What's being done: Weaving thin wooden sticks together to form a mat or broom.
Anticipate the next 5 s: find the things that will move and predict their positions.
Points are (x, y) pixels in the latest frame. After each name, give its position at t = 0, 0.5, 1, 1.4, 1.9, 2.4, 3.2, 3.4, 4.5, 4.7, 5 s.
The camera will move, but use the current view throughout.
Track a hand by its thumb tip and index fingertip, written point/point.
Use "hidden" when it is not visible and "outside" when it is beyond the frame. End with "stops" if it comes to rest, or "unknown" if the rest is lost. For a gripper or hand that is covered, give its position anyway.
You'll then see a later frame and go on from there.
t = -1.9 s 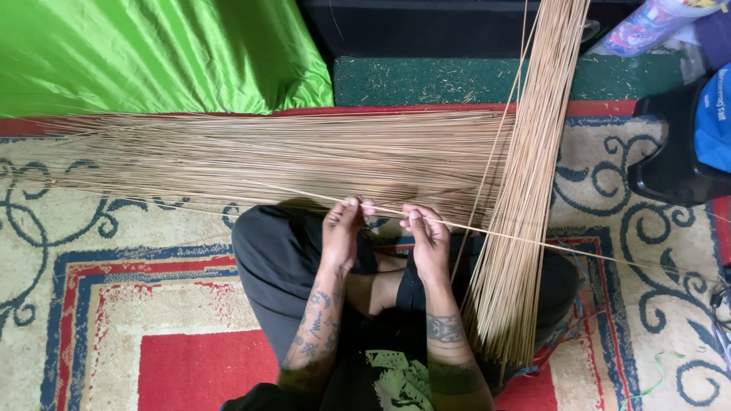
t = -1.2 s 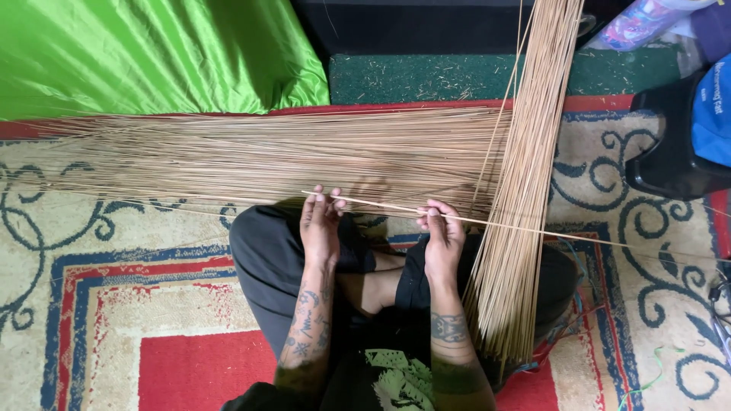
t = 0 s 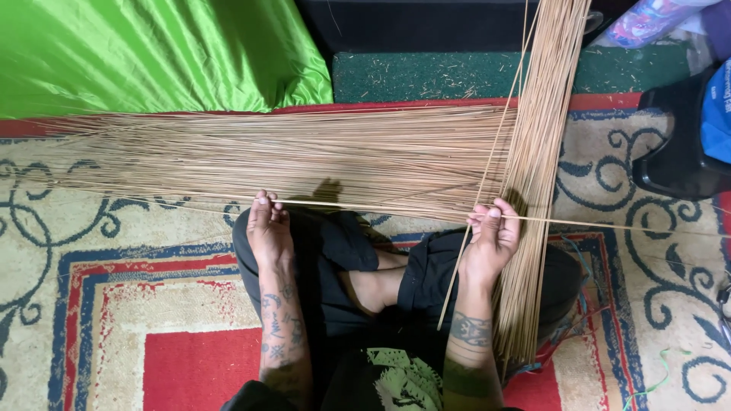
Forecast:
thin wooden stick: (491, 216) (490, 225) (489, 220) (486, 218) (468, 220) (463, 218) (451, 218) (457, 222) (469, 220) stops
left hand: (262, 198)/(262, 190) (301, 197)/(302, 191) (317, 198)/(319, 192) (333, 200)/(334, 195) (347, 204)/(339, 203) (348, 205)/(339, 204) (351, 207)/(350, 202) (341, 205)/(339, 201) (324, 202)/(318, 196) (320, 202)/(315, 198) (345, 205)/(341, 204)
right hand: (499, 209)/(499, 199) (424, 212)/(418, 203) (430, 210)/(427, 202) (443, 211)/(441, 203) (430, 213)/(428, 207) (430, 212)/(428, 207) (427, 213)/(422, 207) (437, 212)/(433, 204) (438, 211)/(433, 204) (443, 211)/(438, 204) (425, 212)/(421, 204)

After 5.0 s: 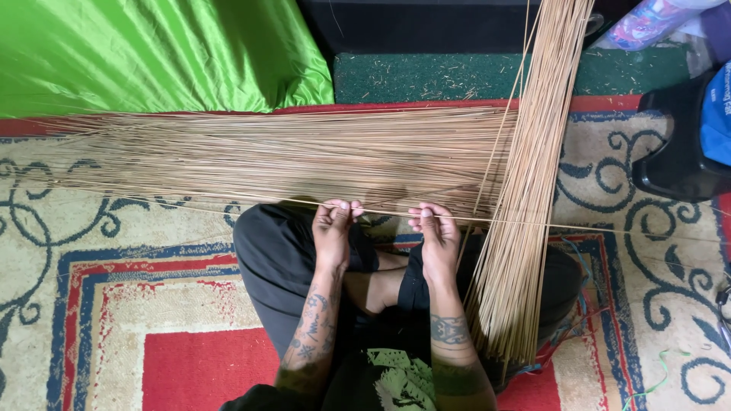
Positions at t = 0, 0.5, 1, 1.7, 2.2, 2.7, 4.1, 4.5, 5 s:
thin wooden stick: (468, 219) (485, 217) (480, 222) (564, 146) (537, 154) hidden hidden hidden hidden
left hand: (345, 203)/(342, 201) (270, 203)/(228, 207) (204, 230)/(205, 227) (422, 273)/(421, 273) (488, 246)/(475, 205) (512, 250)/(487, 216) (381, 201)/(374, 184) (361, 199)/(363, 187) (342, 167)/(342, 169)
right hand: (426, 210)/(422, 202) (470, 212)/(473, 198) (520, 216)/(520, 199) (510, 220)/(519, 202) (497, 236)/(510, 220) (510, 244)/(522, 230) (388, 192)/(388, 189) (376, 207)/(378, 203) (375, 198)/(376, 197)

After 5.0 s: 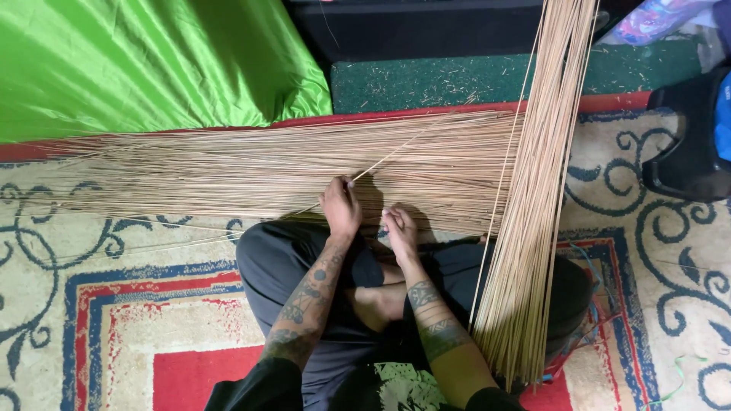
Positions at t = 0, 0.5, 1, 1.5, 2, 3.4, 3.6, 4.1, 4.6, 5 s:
thin wooden stick: (326, 199) (334, 222) (412, 216) (470, 226) (464, 222) (432, 217) (414, 221) (432, 217) (437, 210) (437, 220)
left hand: (351, 182)/(351, 183) (401, 218)/(397, 218) (394, 216)/(389, 217) (405, 222)/(404, 223) (397, 223)/(396, 231) (329, 190)/(329, 189) (321, 190)/(322, 191) (316, 193)/(319, 192) (317, 194)/(320, 193) (323, 194)/(326, 189)
right hand: (386, 210)/(386, 208) (431, 211)/(422, 204) (446, 217)/(437, 212) (419, 216)/(411, 213) (411, 216)/(407, 212) (423, 215)/(416, 212) (427, 215)/(422, 209) (410, 222)/(415, 208) (416, 216)/(417, 209) (422, 215)/(417, 211)

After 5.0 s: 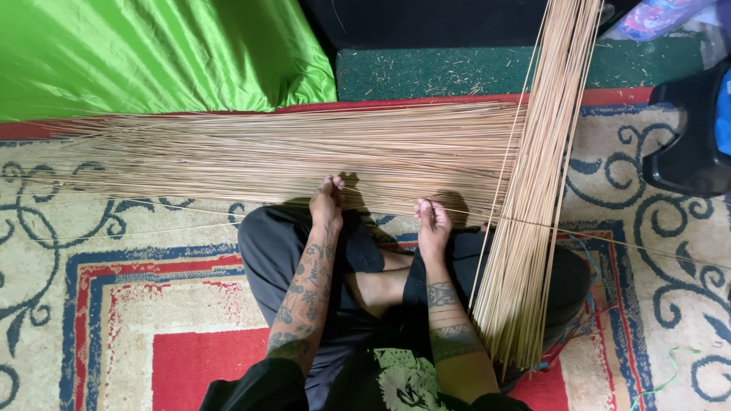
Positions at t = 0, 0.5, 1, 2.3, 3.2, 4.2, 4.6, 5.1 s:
left hand: (326, 181)/(329, 175) (372, 198)/(373, 191) (368, 197)/(372, 191) (366, 194)/(368, 189) (379, 199)/(385, 197) stops

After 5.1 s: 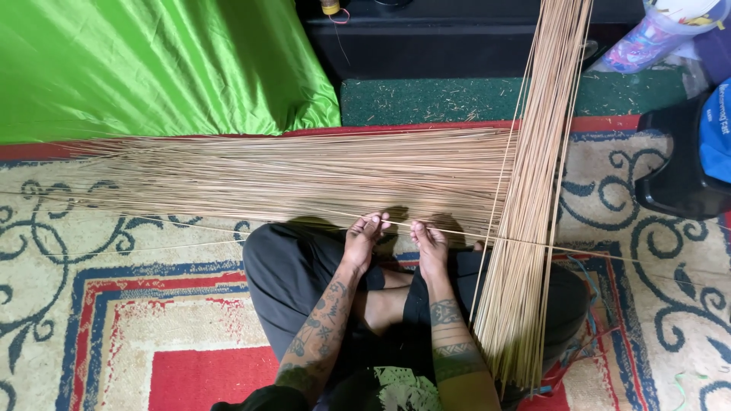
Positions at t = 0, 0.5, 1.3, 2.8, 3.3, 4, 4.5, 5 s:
thin wooden stick: (451, 232) (451, 234) (462, 226) (412, 232) (535, 162) (509, 230) (507, 237) (516, 238)
left hand: (378, 217)/(381, 213) (363, 213)/(366, 211) (355, 207)/(356, 205) (298, 231)/(316, 215) (413, 269)/(422, 272) (307, 180)/(316, 177) (320, 195)/(321, 189) (322, 196)/(324, 192)
right hand: (418, 222)/(414, 220) (420, 225)/(418, 216) (414, 229)/(421, 215) (410, 237)/(400, 228) (468, 225)/(467, 210) (480, 220)/(484, 218) (447, 219)/(446, 213) (445, 219)/(440, 212)

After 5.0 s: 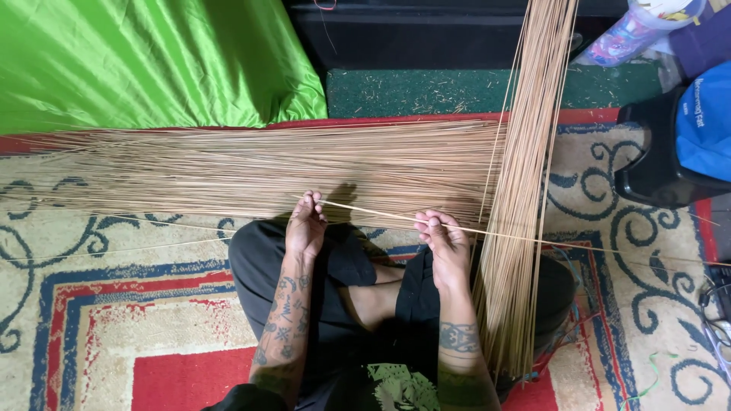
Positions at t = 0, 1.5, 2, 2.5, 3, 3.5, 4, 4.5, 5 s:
thin wooden stick: (503, 235) (520, 228) (544, 220) (581, 145) (537, 163) hidden hidden hidden hidden
thin wooden stick: hidden hidden hidden hidden hidden hidden (257, 217) (301, 218) (347, 216)
left hand: (307, 196)/(309, 191) (324, 200)/(304, 198) (373, 241)/(374, 234) (385, 250)/(387, 232) (386, 230)/(385, 223) (368, 228)/(371, 212) (331, 203)/(335, 194) (389, 217)/(392, 216) (388, 217)/(386, 213)
right hand: (434, 218)/(428, 211) (487, 220)/(483, 213) (497, 221)/(497, 209) (535, 246)/(542, 232) (509, 240)/(518, 227) (463, 183)/(472, 166) (378, 212)/(377, 212) (395, 212)/(392, 196) (460, 200)/(458, 192)

